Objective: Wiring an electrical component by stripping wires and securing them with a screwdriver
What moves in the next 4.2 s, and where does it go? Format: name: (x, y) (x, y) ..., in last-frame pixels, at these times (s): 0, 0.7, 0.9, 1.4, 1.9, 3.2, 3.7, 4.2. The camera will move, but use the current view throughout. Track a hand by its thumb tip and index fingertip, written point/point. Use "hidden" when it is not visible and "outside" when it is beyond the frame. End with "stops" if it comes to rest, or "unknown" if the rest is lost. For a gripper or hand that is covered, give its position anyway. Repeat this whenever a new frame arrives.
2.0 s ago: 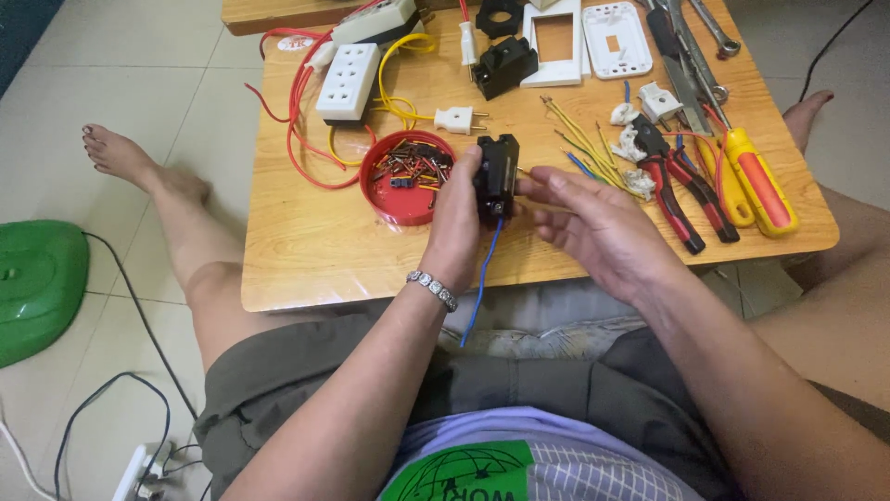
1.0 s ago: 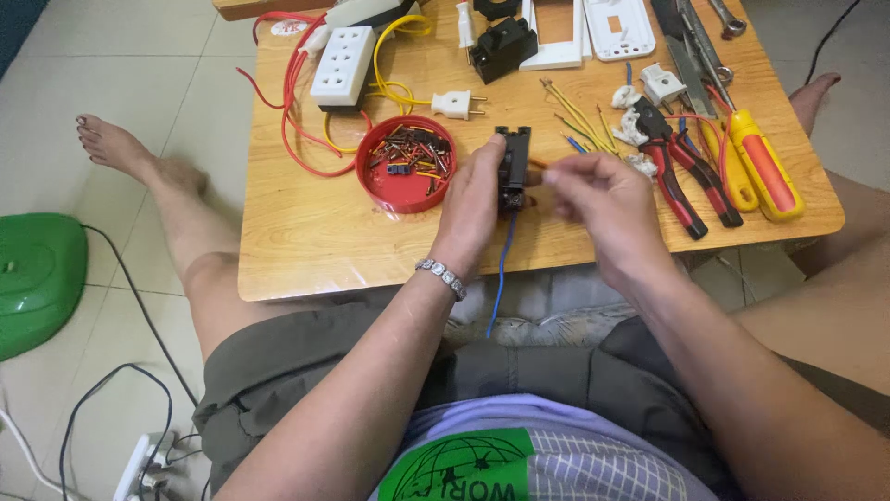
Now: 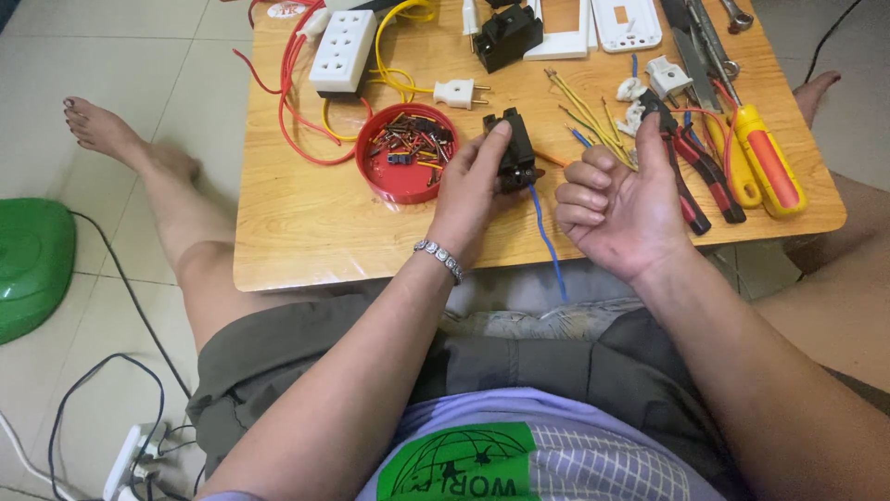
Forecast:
short blue wire: (548, 244) (552, 240) (555, 242) (548, 249) hidden (526, 44) (563, 42) (579, 47)
small orange screwdriver: (559, 163) (570, 167) (572, 167) (573, 172) (628, 125) (584, 174) (587, 193) (569, 173)
left hand: (511, 124)/(508, 136) (498, 128)/(487, 122) (498, 126)/(489, 122) (525, 129)/(501, 122) (505, 127)/(472, 124) (542, 179)/(515, 131) (535, 182)/(514, 118) (535, 184)/(519, 126)
right hand: (657, 112)/(612, 166) (518, 208)/(534, 215) (528, 209)/(538, 215) (587, 165)/(595, 165) (631, 131)/(631, 135) (607, 188)/(587, 164) (585, 182)/(558, 188) (574, 178)/(565, 178)

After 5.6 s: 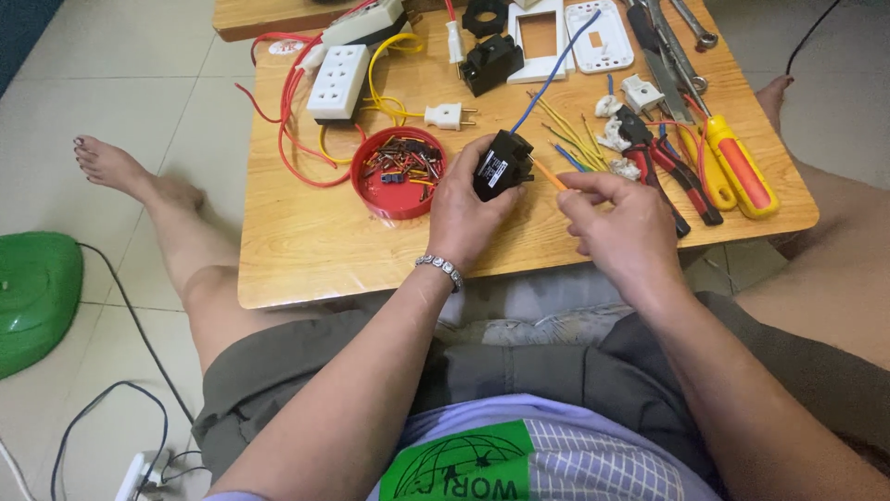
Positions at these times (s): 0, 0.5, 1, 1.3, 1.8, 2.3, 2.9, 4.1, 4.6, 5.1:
black circuit breaker: (502, 164) (501, 165) (488, 153) (485, 147) (524, 132) (501, 128) (501, 132) (500, 133) (511, 133) (514, 131)
short blue wire: (555, 71) (550, 72) (553, 104) (562, 107) (598, 139) (578, 148) (583, 144) (581, 155) (561, 165) (559, 169)
short blue wire: (576, 164) (576, 164) (576, 164) (573, 162) (608, 175) (588, 171) (559, 166) (554, 166) (560, 173) (555, 181)
small orange screwdriver: (558, 182) (558, 188) (603, 161) (620, 157) (645, 156) (622, 168) (588, 163) (580, 182) (577, 186) (570, 190)
left hand: (523, 191)/(500, 136) (520, 193)/(494, 134) (504, 160)/(487, 142) (476, 146)/(469, 144) (503, 131)/(485, 120) (465, 123)/(476, 116) (471, 109)/(479, 117) (475, 111)/(478, 119) (497, 111)/(483, 115) (513, 116)/(482, 102)
right hand: (562, 200)/(563, 182) (562, 205)/(566, 178) (583, 185)/(595, 182) (601, 177)/(613, 179) (606, 183)/(606, 186) (595, 182)/(596, 191) (577, 171)/(582, 170) (566, 188)/(568, 173) (577, 201)/(571, 183) (568, 206)/(567, 192)

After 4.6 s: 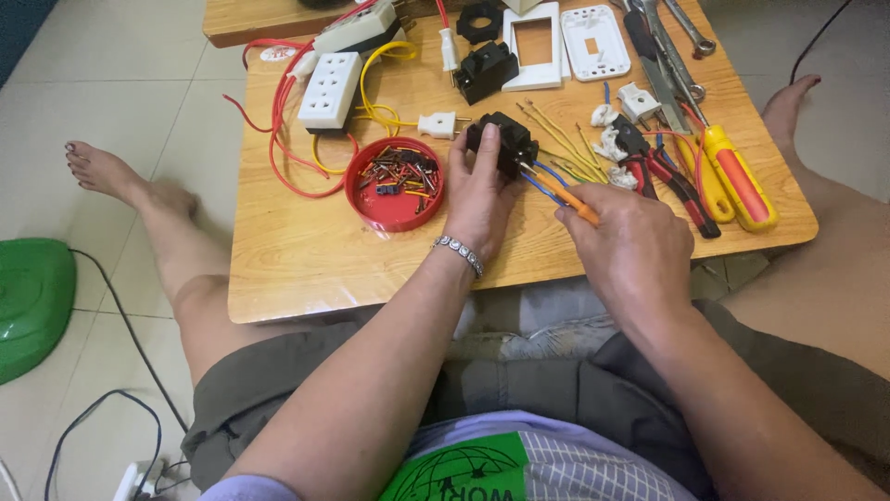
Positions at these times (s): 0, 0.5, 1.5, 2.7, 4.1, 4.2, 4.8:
black circuit breaker: (505, 143) (508, 142) (542, 175) (545, 199) (534, 192) (533, 193) (529, 174)
short blue wire: (556, 177) (554, 180) (482, 256) hidden hidden hidden hidden
short blue wire: (552, 195) (549, 200) (489, 258) (504, 212) (414, 257) (415, 256) hidden
small orange screwdriver: (572, 200) (565, 204) (626, 158) (592, 170) (574, 177) (573, 178) (561, 233)
left hand: (490, 122)/(477, 124) (507, 127)/(476, 111) (566, 155)/(554, 155) (498, 204)/(508, 196) (517, 220)/(510, 175) (521, 212)/(509, 177) (505, 187)/(500, 170)
right hand: (572, 216)/(566, 197) (563, 221)/(562, 206) (584, 158)/(589, 167) (553, 168)/(573, 170) (542, 188)/(567, 167) (543, 189)/(562, 168) (573, 249)/(562, 223)

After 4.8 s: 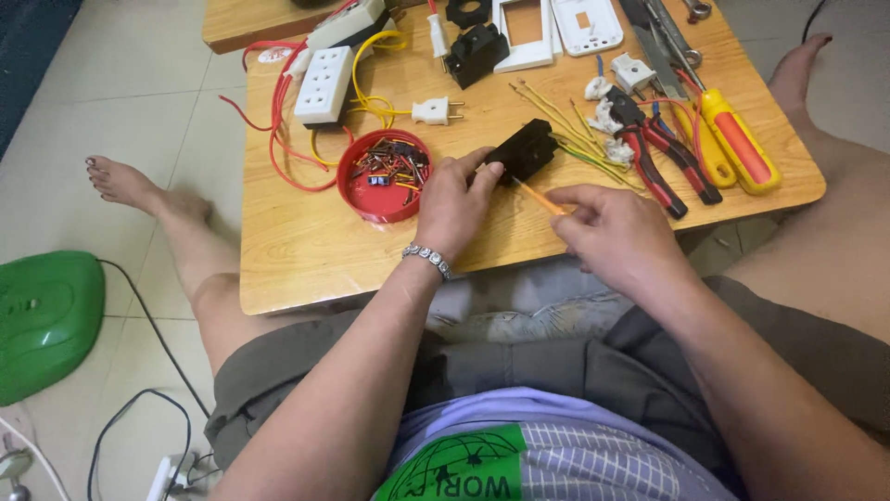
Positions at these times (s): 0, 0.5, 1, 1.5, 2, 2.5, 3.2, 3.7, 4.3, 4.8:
small orange screwdriver: (553, 207) (546, 197) (542, 194) (545, 203) (554, 207) (538, 195) (545, 208) (548, 207) (532, 198) (544, 200)
right hand: (565, 222)/(554, 197) (561, 210)/(546, 187) (555, 204)/(547, 189) (557, 206)/(542, 198) (548, 221)/(556, 203) (553, 198)/(549, 206) (545, 219)/(551, 201) (535, 213)/(548, 196) (545, 203)/(538, 207) (544, 192)/(537, 211)

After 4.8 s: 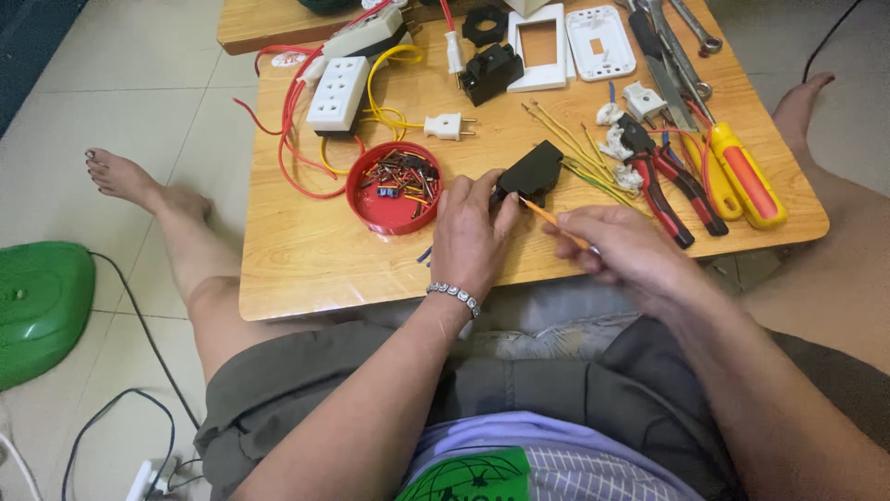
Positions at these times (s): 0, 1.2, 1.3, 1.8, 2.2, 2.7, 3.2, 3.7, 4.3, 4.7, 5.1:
small orange screwdriver: (558, 224) (570, 159) stops
large yellow and red screwdriver: (726, 145) (700, 184) (692, 214) (663, 290) (656, 287) (660, 286) (661, 280) (653, 282) (658, 284) (659, 282) (655, 289)
right hand: (557, 216)/(548, 233) (686, 195)/(704, 169) (680, 228)/(681, 190) (660, 300)/(653, 268) (653, 299)/(647, 267) (658, 297)/(650, 267) (658, 295)/(652, 255) (651, 283)/(644, 279) (652, 318)/(649, 270) (663, 319)/(661, 263) (659, 316)/(646, 276)

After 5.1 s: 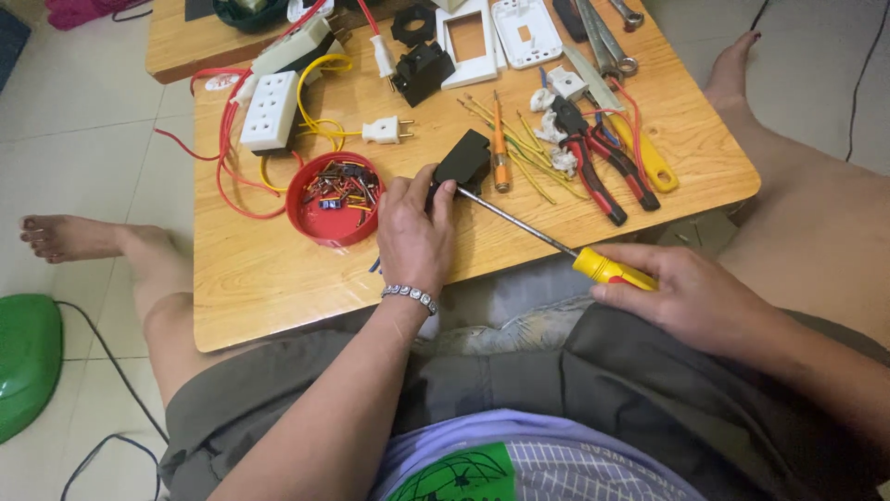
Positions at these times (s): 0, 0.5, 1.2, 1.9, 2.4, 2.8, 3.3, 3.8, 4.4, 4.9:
large yellow and red screwdriver: (594, 266) (589, 267) (587, 264) (600, 254) (590, 252) (586, 250) (589, 260) (594, 256) (586, 255) (600, 244)
left hand: (447, 186)/(433, 168) (444, 183)/(429, 166) (443, 184)/(429, 167) (433, 168)/(427, 164) (429, 167)/(433, 197) (425, 170)/(429, 198) (422, 172)/(436, 172) (430, 191)/(443, 172) (435, 194)/(439, 169) (458, 184)/(441, 164)
right hand: (599, 292)/(587, 254) (585, 297)/(585, 265) (597, 257)/(594, 284) (604, 293)/(591, 266) (595, 283)/(579, 257) (589, 281)/(576, 252) (598, 280)/(579, 249) (599, 281)/(595, 235) (590, 270)/(578, 231) (609, 279)/(600, 220)

